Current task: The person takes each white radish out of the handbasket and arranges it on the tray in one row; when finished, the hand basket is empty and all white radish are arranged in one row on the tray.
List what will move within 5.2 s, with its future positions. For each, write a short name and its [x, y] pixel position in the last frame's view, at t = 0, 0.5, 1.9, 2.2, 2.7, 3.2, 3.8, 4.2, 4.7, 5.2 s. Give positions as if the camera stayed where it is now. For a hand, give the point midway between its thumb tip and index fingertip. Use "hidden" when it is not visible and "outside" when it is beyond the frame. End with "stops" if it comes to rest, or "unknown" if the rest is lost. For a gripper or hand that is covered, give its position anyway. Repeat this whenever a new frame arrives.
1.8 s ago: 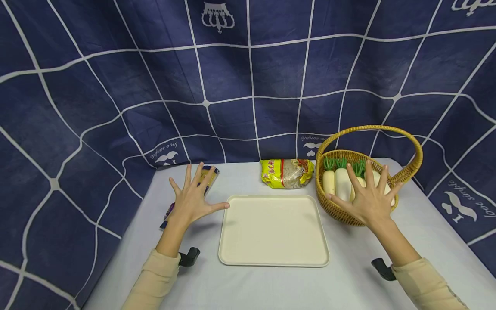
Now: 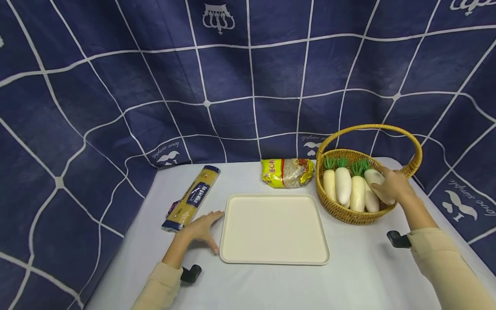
white radish with green top: [377, 185] [375, 183] [364, 182] [356, 188] [340, 203] [314, 211] [280, 214] [267, 216] [252, 220] [240, 226]
right hand: [377, 176] [376, 177] [366, 172] [358, 179] [343, 193] [316, 200] [280, 206] [266, 208] [250, 212] [237, 218]

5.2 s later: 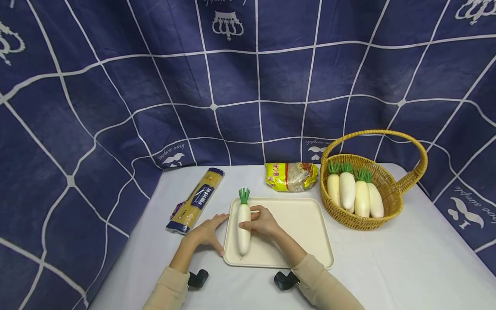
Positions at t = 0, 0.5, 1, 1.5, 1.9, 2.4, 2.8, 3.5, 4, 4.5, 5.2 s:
white radish with green top: [244, 228] [239, 229] [238, 230] stops
right hand: [242, 220] [237, 221] [237, 220] [238, 220] [242, 219] [278, 200] [326, 180] [349, 181] [350, 186] stops

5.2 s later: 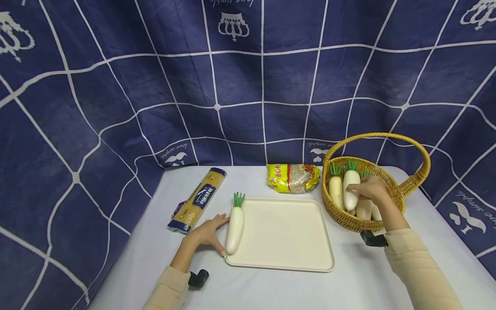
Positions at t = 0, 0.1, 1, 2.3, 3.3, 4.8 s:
white radish with green top: [351, 189] [351, 189] [347, 188] [327, 210] [289, 218] [256, 231]

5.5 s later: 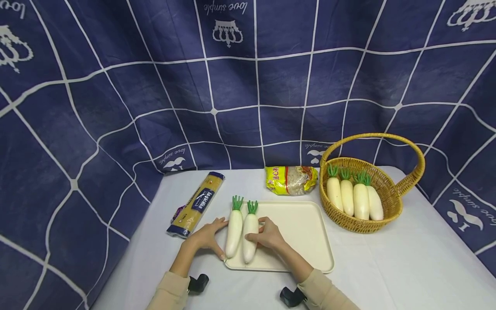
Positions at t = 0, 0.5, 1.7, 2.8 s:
right hand: [250, 232] [249, 232] [303, 206] [342, 181]

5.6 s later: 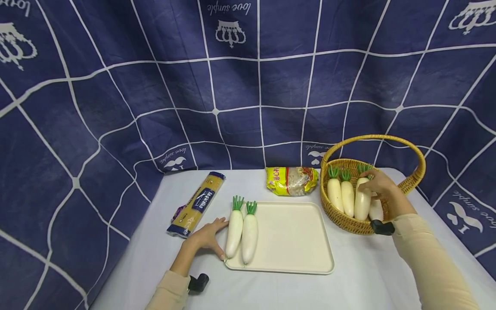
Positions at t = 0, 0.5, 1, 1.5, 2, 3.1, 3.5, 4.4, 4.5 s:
cream-white radish with green top: [362, 199] [359, 191] [353, 193] [347, 201] [340, 210] [310, 223] [298, 224] [277, 231] [275, 231]
right hand: [361, 183] [360, 174] [355, 174] [349, 182] [340, 191] [307, 205] [294, 206] [272, 215] [270, 215]

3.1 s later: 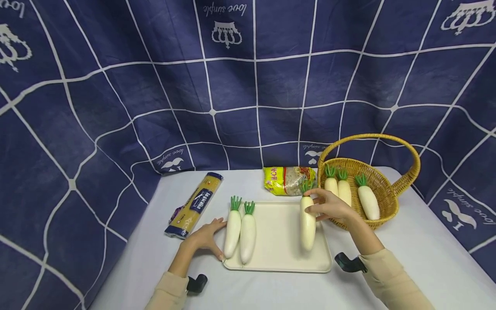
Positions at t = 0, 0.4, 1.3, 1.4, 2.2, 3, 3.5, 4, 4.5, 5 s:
cream-white radish with green top: [308, 222] [295, 223] [275, 230] [273, 230] [264, 233] stops
right hand: [304, 205] [292, 205] [269, 214] [267, 215] [258, 217] [257, 218] [260, 218] [259, 219] [262, 217] [286, 203]

